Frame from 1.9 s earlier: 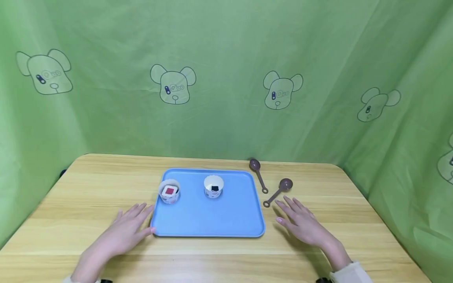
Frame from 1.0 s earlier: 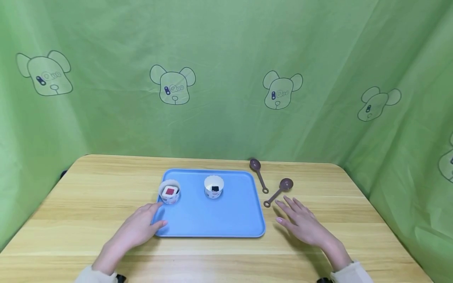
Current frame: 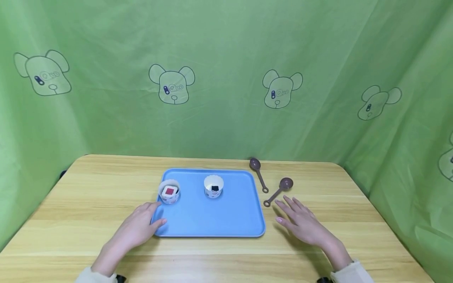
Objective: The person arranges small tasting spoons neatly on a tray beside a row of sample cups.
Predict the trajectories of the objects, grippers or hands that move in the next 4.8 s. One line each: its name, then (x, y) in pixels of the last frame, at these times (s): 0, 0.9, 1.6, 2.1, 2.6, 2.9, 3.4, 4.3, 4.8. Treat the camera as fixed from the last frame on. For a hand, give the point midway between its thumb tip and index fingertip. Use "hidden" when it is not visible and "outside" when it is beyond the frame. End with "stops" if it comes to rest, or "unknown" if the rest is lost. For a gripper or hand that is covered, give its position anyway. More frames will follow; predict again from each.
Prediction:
brown plastic spoon: (278, 192) (278, 192) (278, 192) (278, 191) (278, 192) (278, 191) (277, 192) (278, 188) (269, 183)
left hand: (175, 209) (172, 205) (167, 210) (166, 211) stops

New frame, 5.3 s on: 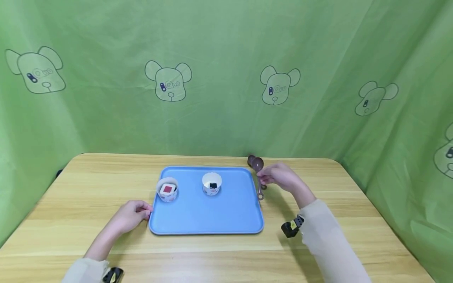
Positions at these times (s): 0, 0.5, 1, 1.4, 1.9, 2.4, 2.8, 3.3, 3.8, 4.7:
brown plastic spoon: (259, 178) (249, 175) (241, 173) (235, 171) (224, 172) (212, 175) (203, 178) (192, 186) (190, 198) (189, 205)
right hand: (270, 174) (260, 171) (253, 168) (246, 167) (236, 167) (224, 170) (215, 174) (204, 181) (202, 194) (202, 200)

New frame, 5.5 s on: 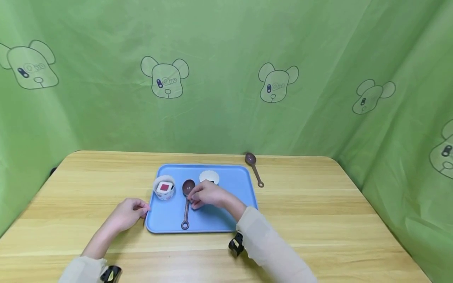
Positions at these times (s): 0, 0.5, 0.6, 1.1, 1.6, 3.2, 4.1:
right hand: (202, 197) (212, 183) (215, 182) (228, 177) (242, 173) (270, 167) (270, 171)

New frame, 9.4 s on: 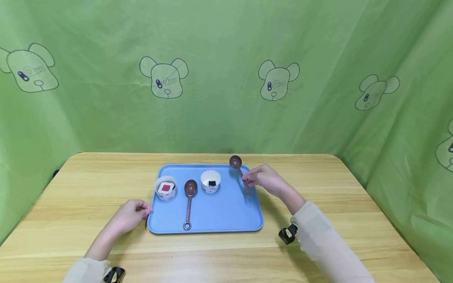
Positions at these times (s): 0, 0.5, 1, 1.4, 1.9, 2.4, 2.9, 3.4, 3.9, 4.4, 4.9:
brown plastic spoon: (241, 174) (237, 177) (235, 180) (233, 182) (232, 185) (232, 188) (234, 191) (234, 192) stops
right hand: (256, 177) (253, 180) (251, 183) (249, 185) (247, 187) (247, 190) (248, 193) (248, 193) stops

